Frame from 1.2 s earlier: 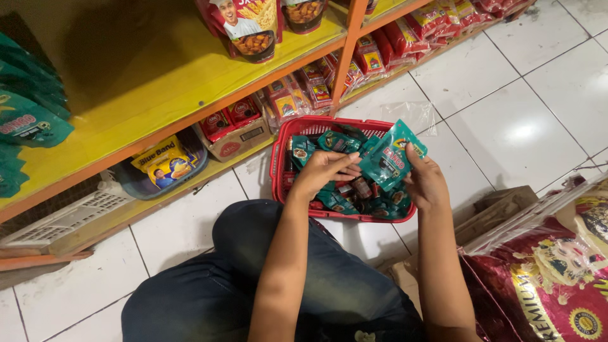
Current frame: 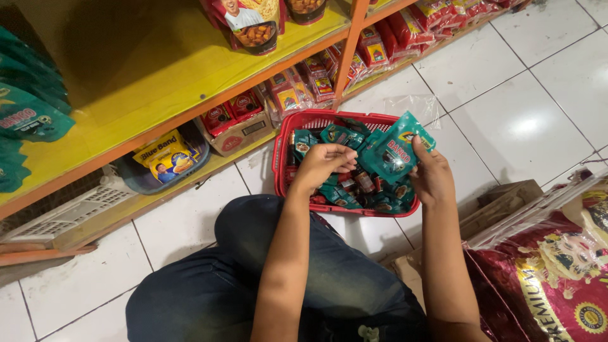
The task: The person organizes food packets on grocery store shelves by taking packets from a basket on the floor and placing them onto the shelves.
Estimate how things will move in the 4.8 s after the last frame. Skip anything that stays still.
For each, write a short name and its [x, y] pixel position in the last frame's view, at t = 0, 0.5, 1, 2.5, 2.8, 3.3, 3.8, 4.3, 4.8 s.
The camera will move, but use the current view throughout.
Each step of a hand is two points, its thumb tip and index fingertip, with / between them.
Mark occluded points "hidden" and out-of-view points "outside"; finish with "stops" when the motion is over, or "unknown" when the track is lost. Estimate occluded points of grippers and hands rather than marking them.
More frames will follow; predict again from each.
small green Bango pouch: [397, 149] [398, 151] [350, 153] [26, 119] stops
small green Bango pouch: hidden hidden hidden hidden hidden [367, 148] [368, 150] [326, 142] [51, 138]
left hand: [351, 153]/[354, 155] [336, 143]/[328, 114] [342, 142]/[344, 138] [41, 148]/[25, 137] [61, 129]/[28, 109] [346, 131]/[341, 115] [353, 151]/[346, 138] [335, 154]/[325, 136] [15, 153]/[35, 152]
right hand: [418, 139]/[412, 144] [417, 141]/[410, 141] [360, 140]/[355, 145] [54, 136]/[58, 118] [146, 155]/[139, 140] [382, 131]/[380, 129] [377, 154]/[388, 133] [337, 133]/[339, 127] [75, 126]/[80, 120]

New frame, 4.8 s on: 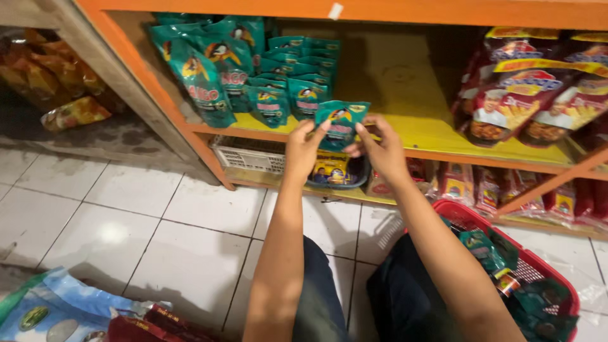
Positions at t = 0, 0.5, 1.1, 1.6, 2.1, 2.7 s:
small green Bango pouch: [340, 124] [304, 113] stops
small green Bango pouch: [480, 247] [480, 247] [480, 247] [480, 247] [480, 247] [512, 223]
left hand: [329, 124]/[328, 127] [280, 116]/[283, 109] [286, 122]/[287, 116] [467, 126]/[479, 117] [542, 226]/[538, 201] [512, 206]/[504, 180]
right hand: [358, 127]/[358, 123] [320, 117]/[323, 114] [318, 133]/[326, 119] [472, 147]/[482, 129] [543, 260]/[556, 252] [541, 226]/[531, 226]

